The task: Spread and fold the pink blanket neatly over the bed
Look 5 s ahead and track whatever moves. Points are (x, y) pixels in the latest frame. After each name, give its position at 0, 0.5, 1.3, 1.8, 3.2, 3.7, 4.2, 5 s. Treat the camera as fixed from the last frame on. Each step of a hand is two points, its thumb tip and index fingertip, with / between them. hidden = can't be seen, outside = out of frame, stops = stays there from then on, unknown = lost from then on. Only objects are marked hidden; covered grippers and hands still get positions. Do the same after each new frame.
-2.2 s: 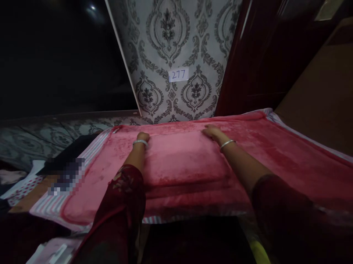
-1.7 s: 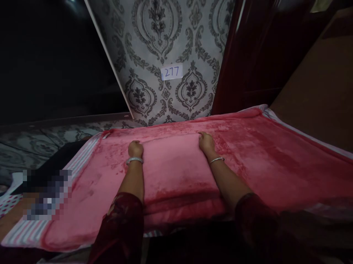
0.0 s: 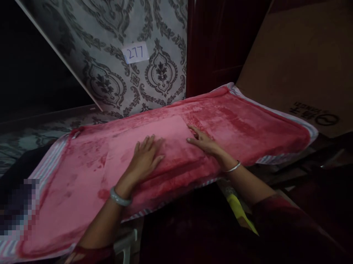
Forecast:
right hand: (186, 139)/(186, 126) (192, 142)/(190, 132) (189, 142)/(189, 141) (186, 136)/(187, 137) (200, 157)/(201, 152) (204, 155)/(206, 158) (201, 149)/(199, 142) (174, 152)/(173, 139)

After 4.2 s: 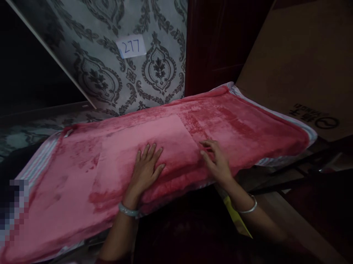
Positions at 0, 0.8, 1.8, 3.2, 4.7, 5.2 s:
left hand: (164, 164)/(163, 149) (135, 167)/(126, 155) (98, 194)/(100, 183) (147, 193)/(143, 178) (174, 185)/(169, 166) (192, 178)/(190, 158)
right hand: (199, 152)/(197, 145) (171, 153)/(170, 140) (147, 172)/(139, 160) (104, 141)/(102, 135) (133, 136)/(128, 129) (161, 152)/(150, 146)

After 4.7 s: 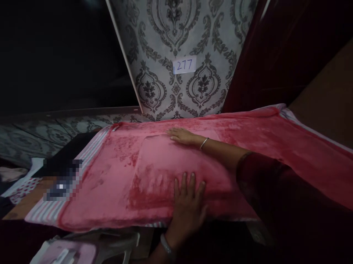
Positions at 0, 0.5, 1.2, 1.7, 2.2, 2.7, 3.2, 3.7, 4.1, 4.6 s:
left hand: (206, 205)/(204, 182) (229, 204)/(230, 181) (233, 209)/(231, 183) (232, 213)/(233, 189) (201, 203)/(203, 182) (204, 205)/(203, 183) (184, 198)/(179, 181) (184, 200)/(177, 182) (182, 200)/(176, 182) (164, 194)/(159, 178)
right hand: (168, 141)/(164, 133) (197, 164)/(185, 155) (193, 131)/(189, 130) (183, 150)/(176, 142) (173, 152)/(167, 142) (176, 134)/(175, 131) (160, 172)/(151, 164) (159, 142)/(157, 139) (158, 139)/(155, 134) (147, 163)/(140, 157)

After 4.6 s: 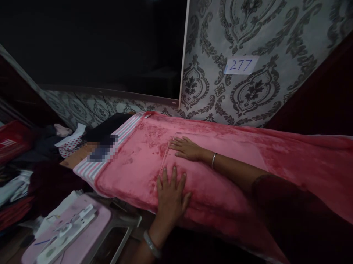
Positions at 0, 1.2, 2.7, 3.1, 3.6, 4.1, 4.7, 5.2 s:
left hand: (186, 191)/(185, 174) (204, 182)/(212, 168) (258, 140)/(255, 144) (237, 166)/(243, 158) (225, 140)/(226, 138) (237, 148)/(238, 148) (211, 147)/(214, 141) (202, 131)/(199, 131)
right hand: (174, 155)/(168, 147) (230, 194)/(220, 174) (230, 196)/(219, 175) (214, 197)/(201, 178) (217, 195)/(203, 177) (214, 197)/(200, 178) (199, 203)/(185, 186) (199, 204)/(185, 186)

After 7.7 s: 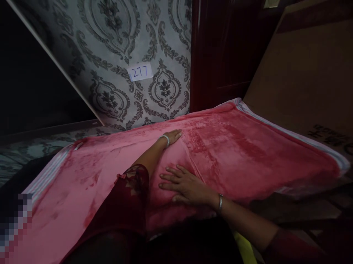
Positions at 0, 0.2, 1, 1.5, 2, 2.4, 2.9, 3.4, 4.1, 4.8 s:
left hand: (181, 134)/(180, 129) (177, 132)/(175, 124) (142, 203)/(139, 184) (124, 226)/(121, 205) (120, 234)/(121, 215) (117, 235)/(119, 218) (113, 236)/(116, 218) (163, 213)/(154, 194) (160, 213)/(153, 194) (185, 207)/(179, 188)
right hand: (169, 203)/(158, 187) (170, 203)/(160, 187) (177, 185)/(169, 171) (137, 207)/(124, 199) (104, 217)/(95, 210) (105, 174)/(103, 171) (102, 177)/(98, 169) (132, 189)/(121, 183) (133, 149)/(131, 144) (157, 161)/(150, 153)

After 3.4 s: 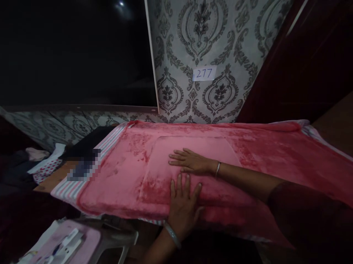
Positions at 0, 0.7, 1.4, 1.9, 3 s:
left hand: (204, 204)/(201, 182) (200, 203)/(200, 183) (228, 208)/(227, 187) (223, 204)/(226, 187) (255, 223)/(257, 198)
right hand: (179, 171)/(168, 163) (180, 138)/(177, 133) (201, 156)/(194, 146) (217, 133)/(213, 131) (219, 137)/(215, 135)

